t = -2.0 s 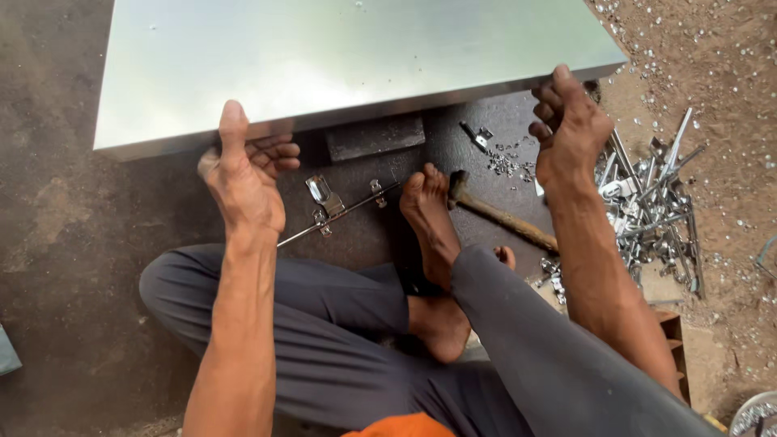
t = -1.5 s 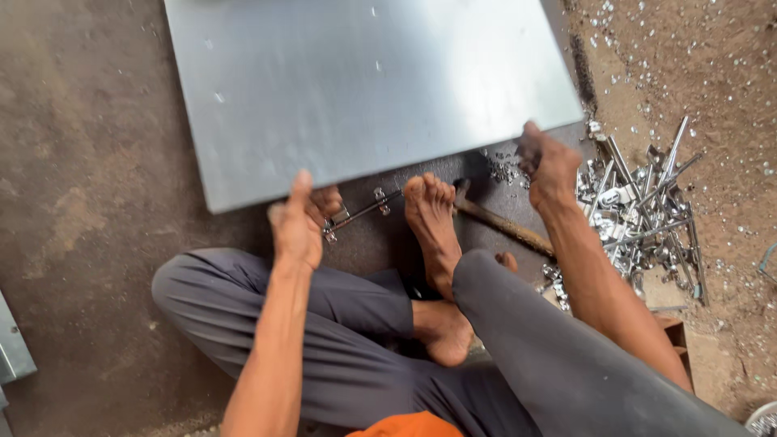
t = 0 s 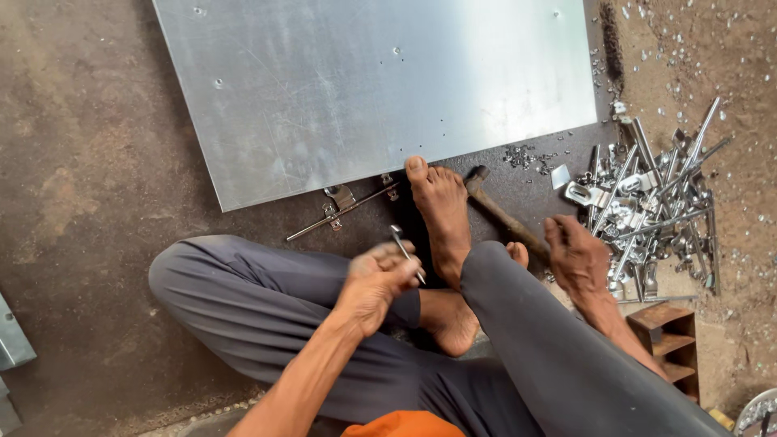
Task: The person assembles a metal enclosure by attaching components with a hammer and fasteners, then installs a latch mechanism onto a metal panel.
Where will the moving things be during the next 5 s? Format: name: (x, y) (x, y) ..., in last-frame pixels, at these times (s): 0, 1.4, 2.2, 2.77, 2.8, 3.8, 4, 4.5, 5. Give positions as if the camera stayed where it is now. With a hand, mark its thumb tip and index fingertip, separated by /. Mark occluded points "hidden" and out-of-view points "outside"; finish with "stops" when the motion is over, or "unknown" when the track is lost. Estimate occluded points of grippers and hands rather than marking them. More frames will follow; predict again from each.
galvanized sheet metal panel with folded edges: (382, 85) (382, 85) (382, 85) (382, 85) (382, 85) (382, 85) (382, 85) (382, 85) (381, 52)
wooden-handled ball-peen hammer: (507, 221) (541, 195) (523, 172) (540, 159) (540, 157) (553, 149) (574, 147) (614, 169) (621, 68)
steel punch: (408, 255) (405, 135) (427, 125) (435, 98) (441, 97) (442, 110) (454, 119) (451, 116) (182, 120)
left hand: (414, 258)/(412, 247) (407, 136)/(409, 124) (429, 136)/(432, 122) (444, 106)/(444, 105) (448, 107)/(447, 106) (448, 119)/(451, 108) (456, 130)/(457, 122) (456, 127)/(454, 122) (184, 123)/(187, 125)
right hand: (538, 231)/(548, 224) (542, 236)/(539, 241) (552, 228)/(547, 238) (545, 227)/(550, 247) (548, 225)/(552, 246) (559, 220)/(555, 244) (583, 222)/(576, 244) (571, 225)/(560, 238) (569, 103)/(596, 104)

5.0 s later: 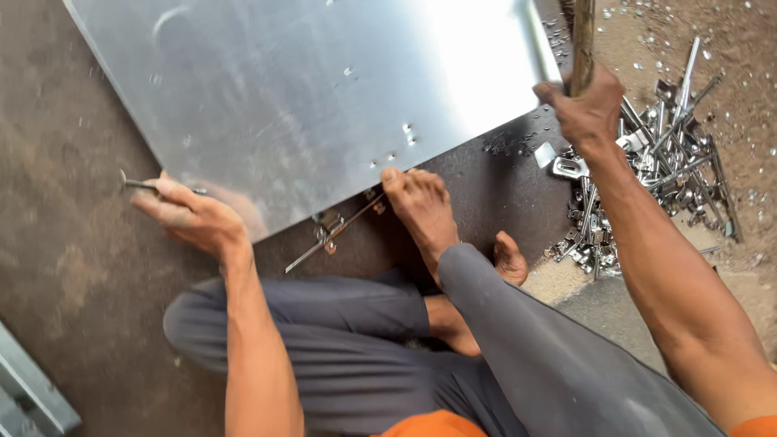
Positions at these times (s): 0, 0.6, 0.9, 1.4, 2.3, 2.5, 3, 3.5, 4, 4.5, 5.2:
galvanized sheet metal panel with folded edges: (328, 85) (315, 109) (315, 109) (315, 109) (315, 109) (315, 109) (315, 109) (322, 99) (296, 85) stops
wooden-handled ball-peen hammer: (584, 42) (410, 140) (403, 136) (505, 66) (471, 70) (408, 118) (494, 220) stops
steel punch: (158, 186) (243, 112) (302, 94) (315, 91) (337, 83) (341, 88) (309, 163) (350, 225) (383, 274) stops
steel latch rod with hasp: (336, 232) hidden hidden hidden hidden hidden hidden hidden (334, 236) (340, 220) (316, 230)
small steel latch guide bracket: (327, 242) (327, 242) (327, 242) (327, 242) (327, 242) (327, 242) (327, 242) (322, 246) (317, 251) (315, 231) (396, 199)
left hand: (159, 189)/(164, 188) (263, 110)/(269, 102) (313, 98)/(312, 91) (327, 102)/(324, 91) (347, 95)/(345, 87) (349, 93)/(346, 88) (323, 162)/(326, 154) (289, 231)/(315, 228) (345, 249)/(313, 217) (315, 248)/(306, 226) (391, 216)/(387, 202)
right hand: (540, 86)/(569, 81) (437, 188)/(443, 187) (431, 184)/(443, 195) (459, 160)/(459, 173) (478, 164)/(490, 184) (454, 170)/(472, 190) (524, 250)/(533, 253) (498, 151)/(492, 151) (523, 132)/(519, 122) (540, 106)/(541, 104) (544, 106)/(548, 96)

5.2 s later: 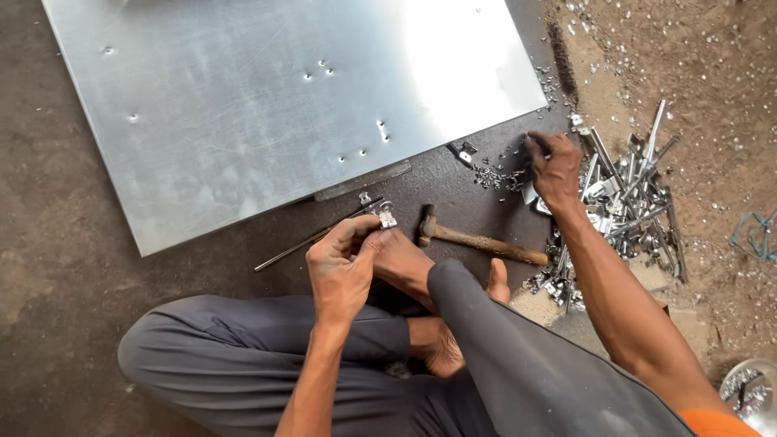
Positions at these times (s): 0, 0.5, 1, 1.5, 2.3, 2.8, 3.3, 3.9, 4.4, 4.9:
galvanized sheet metal panel with folded edges: (297, 87) (297, 87) (297, 87) (297, 87) (297, 87) (304, 66) outside (296, 86) (277, 40) (238, 6)
small steel latch guide bracket: (387, 218) (377, 199) (372, 209) (376, 223) (350, 163) (345, 146) hidden hidden hidden hidden
rectangular iron anvil block: (363, 181) (363, 181) (363, 181) (363, 181) (363, 181) (363, 181) (363, 181) (381, 167) (398, 154) (363, 108)
left hand: (382, 234)/(378, 220) (386, 218)/(382, 206) (384, 231)/(381, 214) (384, 236)/(379, 221) (344, 163)/(340, 159) (341, 215)/(339, 212) (373, 243)/(364, 177) (270, 233)/(277, 214) (329, 141)/(343, 137) (294, 94)/(290, 106)
right hand: (528, 143)/(531, 135) (498, 162)/(495, 158) (398, 222)/(395, 216) (393, 213)/(384, 202) (368, 154)/(370, 144) (373, 178)/(346, 144) (482, 60)/(546, 38) (437, 154)/(410, 148) (390, 192)/(395, 145) (341, 120)/(381, 95)

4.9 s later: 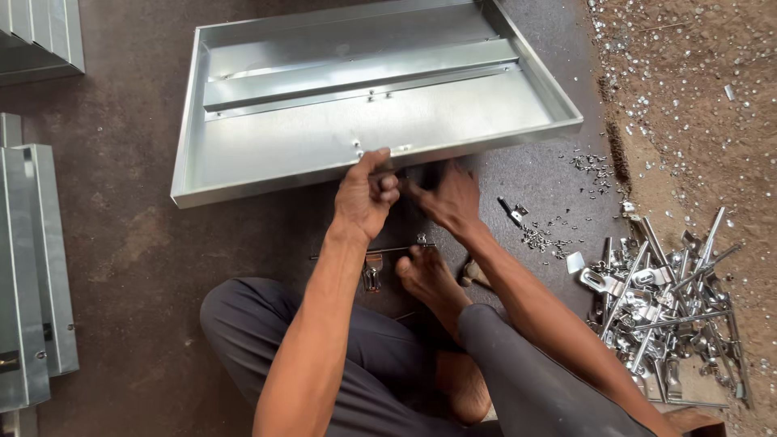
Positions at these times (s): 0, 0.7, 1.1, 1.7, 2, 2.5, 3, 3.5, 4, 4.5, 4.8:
galvanized sheet metal panel with folded edges: (364, 101) (368, 135) (367, 137) (373, 151) (368, 150) (368, 148) (380, 134) (393, 135) (406, 147) stops
wooden-handled ball-peen hammer: (476, 276) (499, 268) (515, 289) (452, 233) (445, 228) (624, 241) (470, 124) (474, 210) (476, 229) (476, 242) (474, 253)
rectangular iron anvil block: (425, 177) hidden hidden hidden hidden hidden (428, 221) stops
left hand: (384, 155)/(378, 163) (391, 223)/(387, 219) (396, 224)/(382, 205) (394, 226)/(382, 207) (397, 226)/(382, 204) (396, 229)/(380, 201) (379, 208)/(379, 215) (407, 220)/(396, 207) (401, 224)/(385, 203) stops
right hand: (408, 181)/(439, 170) (506, 269)/(512, 258) (544, 325)/(547, 310) (478, 276)/(479, 277) (480, 267)/(490, 286) (503, 267)/(506, 284) (460, 201)/(488, 197) (486, 252)/(497, 258) (494, 276)/(498, 287) (418, 252)/(428, 236) (427, 251)/(430, 242)

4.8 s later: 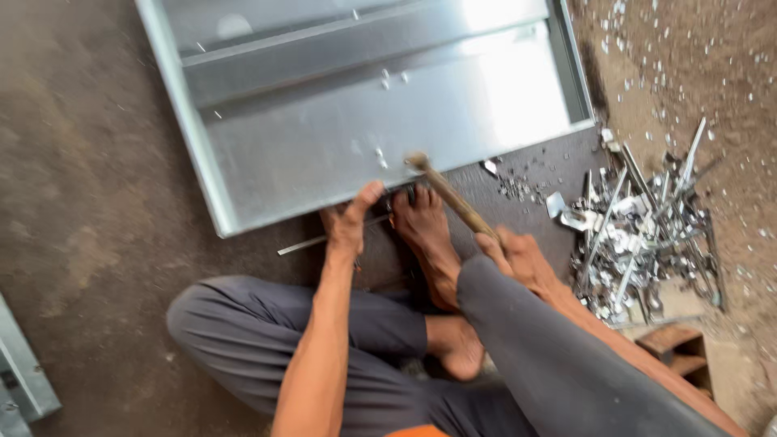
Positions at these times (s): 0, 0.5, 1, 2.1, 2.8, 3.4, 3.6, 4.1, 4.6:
galvanized sheet metal panel with folded edges: (374, 95) (382, 70) stops
wooden-handled ball-peen hammer: (459, 204) (577, 234) (676, 248) stops
small steel latch catch plate: (490, 165) (490, 165) (506, 162) (495, 179) (482, 175) (484, 181) (478, 185) (479, 189) (476, 194)
left hand: (380, 191)/(350, 163) (516, 180)/(514, 164) (499, 162)/(512, 147) (503, 191)/(499, 176) (486, 188)/(487, 175) (492, 194)/(490, 180) (486, 194)/(482, 179) stops
right hand: (406, 205)/(409, 195) (551, 235)/(558, 226) (573, 146)/(574, 141) (518, 191)/(517, 186) (499, 194)/(494, 188) (514, 185)/(520, 169) (514, 196)/(511, 184) (503, 190)/(500, 185) (503, 193)/(498, 189)

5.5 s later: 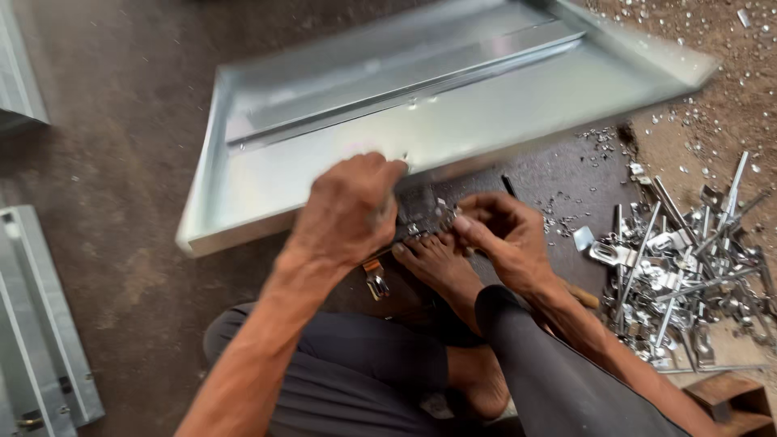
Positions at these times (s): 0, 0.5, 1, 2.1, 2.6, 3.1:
galvanized sheet metal panel with folded edges: (407, 109) (378, 72) (343, 27) (420, 125) (417, 105) (385, 154)
small steel latch catch plate: (450, 215) outside outside hidden hidden hidden
right hand: (460, 216)/(456, 203) outside outside (460, 188)/(456, 194) (443, 170)/(443, 174) (479, 233)/(496, 234)

